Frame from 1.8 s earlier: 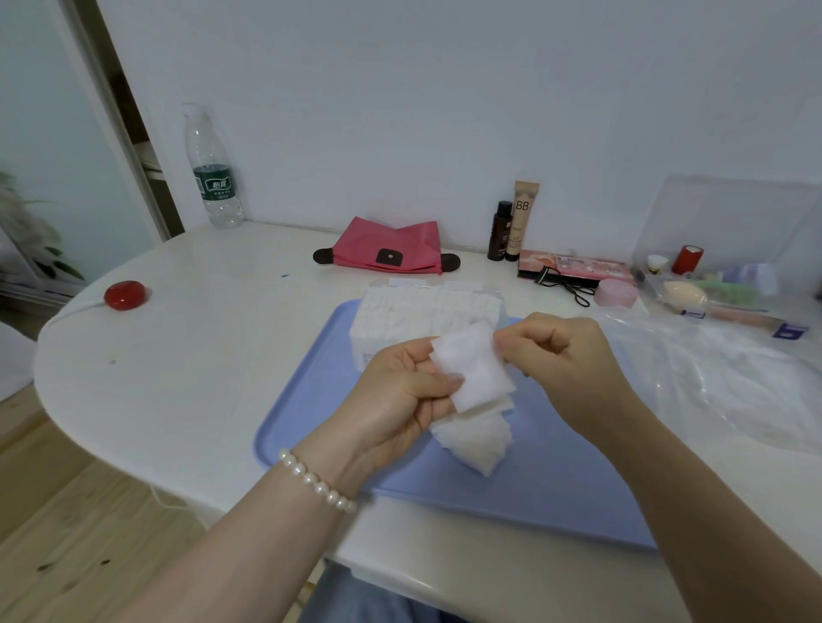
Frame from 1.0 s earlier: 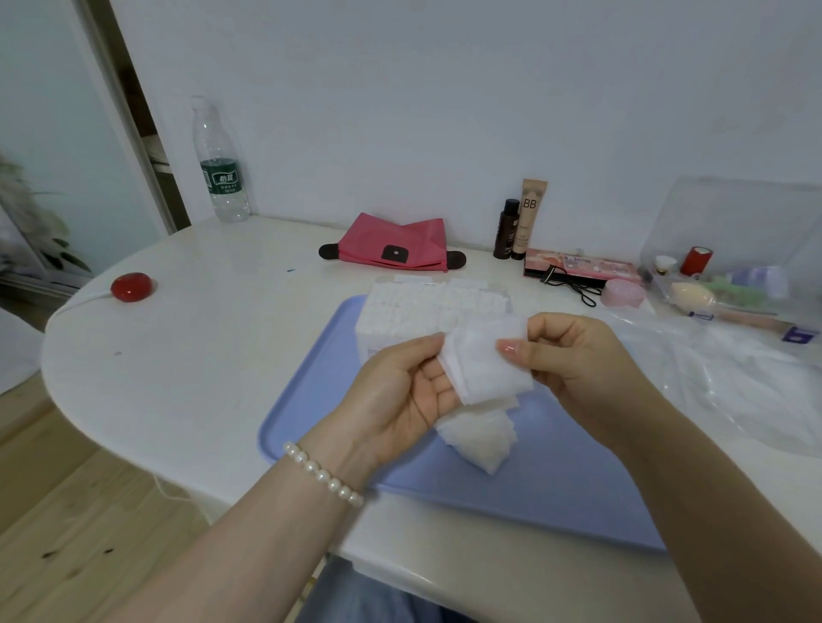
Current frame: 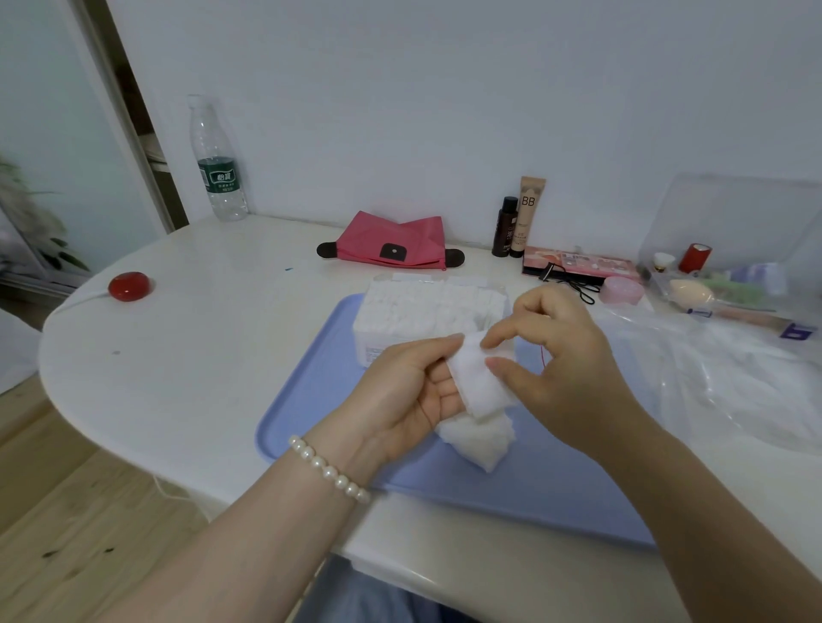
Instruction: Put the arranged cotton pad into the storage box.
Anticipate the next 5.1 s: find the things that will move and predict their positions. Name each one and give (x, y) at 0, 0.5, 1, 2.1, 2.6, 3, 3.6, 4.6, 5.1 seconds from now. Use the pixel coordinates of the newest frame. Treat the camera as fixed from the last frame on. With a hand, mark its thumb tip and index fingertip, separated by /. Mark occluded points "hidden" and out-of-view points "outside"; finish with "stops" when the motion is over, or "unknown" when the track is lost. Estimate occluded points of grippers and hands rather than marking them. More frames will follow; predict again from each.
neat stack of white cotton pads: (482, 376) (481, 389) (474, 366) (504, 404) (502, 402) (428, 367) (425, 382) (449, 359) (455, 356)
left hand: (465, 343)/(490, 349) (463, 351)/(491, 366) (449, 333)/(472, 342) (480, 359)/(508, 379) (495, 410)/(515, 387) (452, 365)/(451, 347) (434, 371)/(451, 369) (442, 341)/(470, 337) (450, 331)/(484, 323)
right hand: (488, 359)/(485, 343) (472, 381)/(489, 370) (514, 414)/(526, 374) (512, 385)/(504, 352) (503, 376)/(504, 351) (498, 380)/(498, 382) (502, 407)/(499, 396) (475, 362)/(482, 366) (486, 332)/(488, 327)

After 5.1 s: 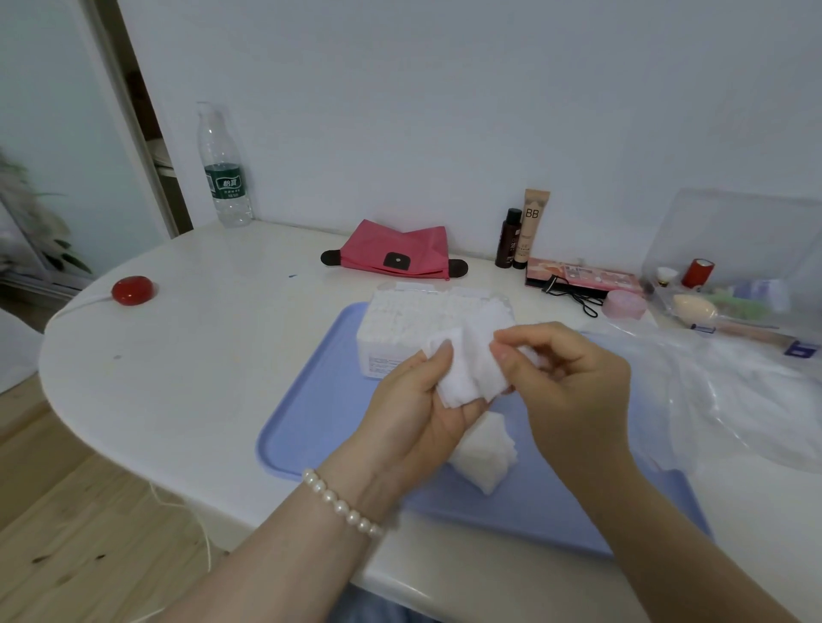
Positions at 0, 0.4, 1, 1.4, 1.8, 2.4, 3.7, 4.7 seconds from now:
neat stack of white cotton pads: (460, 369) (475, 365) (452, 351) (403, 380) (402, 383) (440, 370) (454, 364) (453, 374)
left hand: (455, 343)/(488, 336) (450, 331)/(505, 337) (437, 328)/(474, 325) (400, 359)/(425, 362) (399, 362)/(423, 364) (475, 365)/(477, 355) (446, 348)/(472, 339) (489, 390)/(487, 353)
right hand: (492, 345)/(494, 341) (471, 362)/(487, 351) (487, 354)/(492, 365) (457, 453)/(448, 396) (457, 460)/(468, 422) (477, 377)/(514, 367) (494, 355)/(522, 367) (498, 347)/(506, 349)

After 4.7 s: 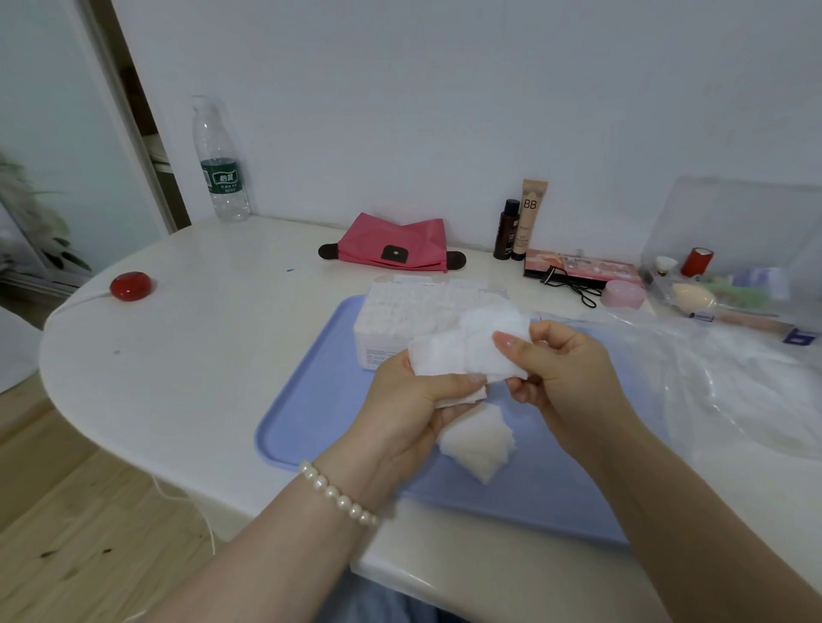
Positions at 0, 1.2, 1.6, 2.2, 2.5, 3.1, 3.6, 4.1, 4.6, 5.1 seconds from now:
neat stack of white cotton pads: (450, 364) (433, 349) (451, 351) (465, 358) (466, 359) (456, 372) (456, 359) (462, 366) (462, 363) (445, 366)
left hand: (486, 379)/(483, 342) (462, 369)/(463, 336) (434, 332)/(460, 322) (421, 311)/(483, 317) (446, 325)/(482, 322) (441, 344)/(470, 350) (438, 329)/(492, 337) (446, 331)/(493, 339) (431, 330)/(470, 334) (454, 345)/(456, 337)
right hand: (494, 336)/(502, 338) (505, 339)/(471, 336) (524, 346)/(497, 348) (476, 349)/(466, 357) (486, 351)/(469, 363) (523, 303)/(531, 315) (490, 341)/(477, 344) (481, 338)/(493, 342) (498, 349)/(490, 335) (500, 339)/(494, 346)

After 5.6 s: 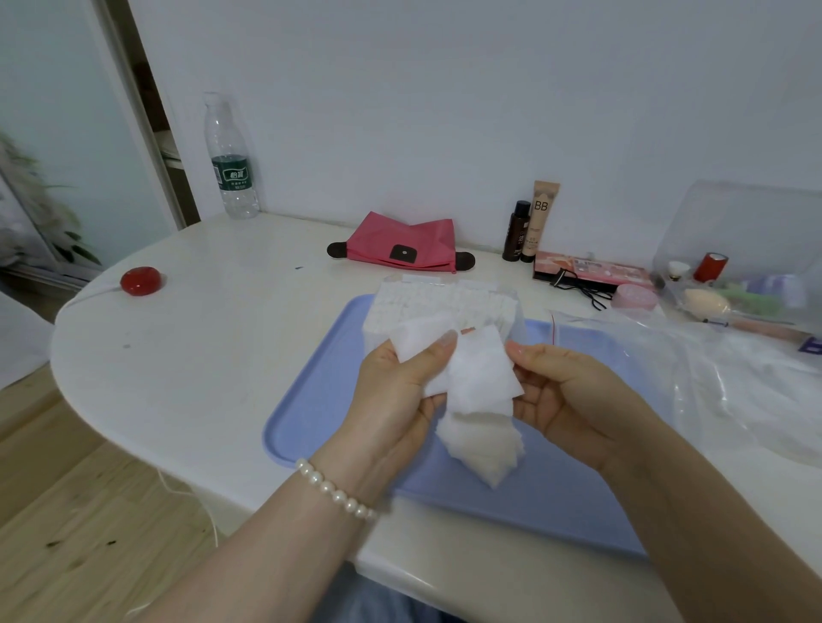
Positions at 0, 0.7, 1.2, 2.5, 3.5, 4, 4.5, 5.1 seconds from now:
neat stack of white cotton pads: (447, 360) (468, 375) (463, 363) (468, 363) (484, 362) (466, 374) (478, 379) (470, 375)
left hand: (458, 336)/(465, 326) (465, 351)/(501, 351) (448, 341)/(483, 335) (484, 361)/(492, 340) (471, 323)/(510, 342) (459, 352)/(479, 353) (542, 424)/(519, 374) (465, 366)/(487, 357)
right hand: (507, 350)/(483, 358) (481, 353)/(484, 354) (528, 328)/(531, 335) (498, 328)/(506, 361) (490, 346)/(499, 353) (538, 331)/(520, 320) (531, 351)/(512, 295) (527, 333)/(540, 311)

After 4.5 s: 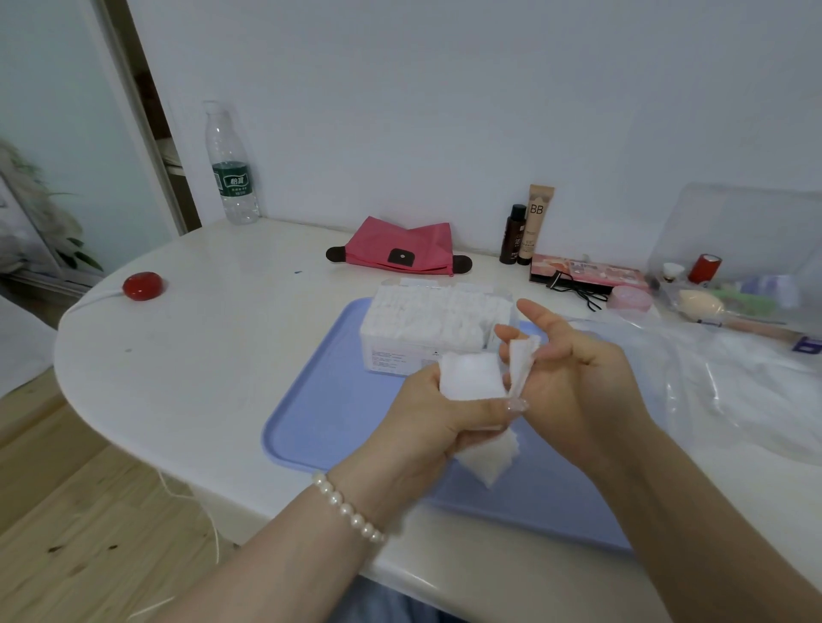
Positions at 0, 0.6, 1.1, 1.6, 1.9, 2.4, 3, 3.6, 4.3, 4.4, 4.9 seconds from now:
neat stack of white cotton pads: (471, 379) (465, 376) (477, 371) (427, 358) (410, 371) (419, 377) (423, 372) (426, 351) (440, 383) (436, 384) (485, 342)
loose pile of white cotton pads: (488, 456) (488, 456) (488, 456) (488, 456) (467, 440) (472, 441) (474, 396) (468, 378) (472, 445) (473, 459) (475, 458)
left hand: (534, 422)/(512, 374) (459, 367)/(481, 358) (470, 369)/(499, 358) (424, 349)/(437, 338) (398, 365)/(410, 348) (445, 405)/(430, 357) (470, 397)/(451, 350) (490, 391)/(444, 330) (475, 427)/(458, 370) (467, 405)/(451, 364) (497, 337)/(500, 337)
right hand: (523, 352)/(505, 297) (519, 334)/(532, 313) (477, 368)/(490, 338) (515, 344)/(522, 330) (466, 436)/(467, 414) (469, 431)/(475, 417) (483, 365)/(488, 349) (456, 395)/(457, 351) (541, 324)/(531, 333) (536, 323)/(525, 331) (516, 323)/(491, 322)

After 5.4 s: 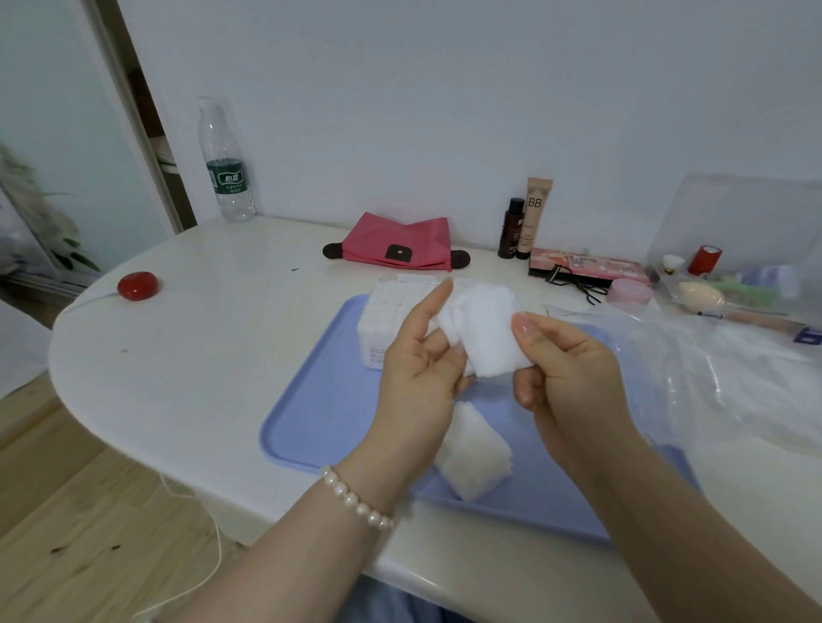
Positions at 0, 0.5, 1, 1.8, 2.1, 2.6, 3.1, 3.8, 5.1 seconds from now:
neat stack of white cotton pads: (482, 330) (483, 332) (485, 337) (493, 348) (488, 352) (472, 351) (483, 355) (476, 363) (411, 360)
loose pile of white cotton pads: (474, 453) (474, 453) (474, 453) (474, 453) (474, 453) (474, 453) (474, 453) (474, 453) (479, 388)
left hand: (464, 348)/(462, 282) (457, 329)/(466, 303) (475, 332)/(485, 318) (468, 334)/(509, 350) (465, 335)/(504, 333) (475, 356)/(489, 339) (480, 366)/(494, 342) (476, 352)/(494, 356) (463, 381)/(421, 335)
right hand: (515, 320)/(502, 319) (516, 320)/(507, 316) (512, 321)/(508, 320) (483, 337)/(496, 336) (512, 338)/(502, 349) (486, 353)/(508, 320) (486, 351)/(505, 331) (483, 353)/(506, 340) (490, 352)/(489, 349)

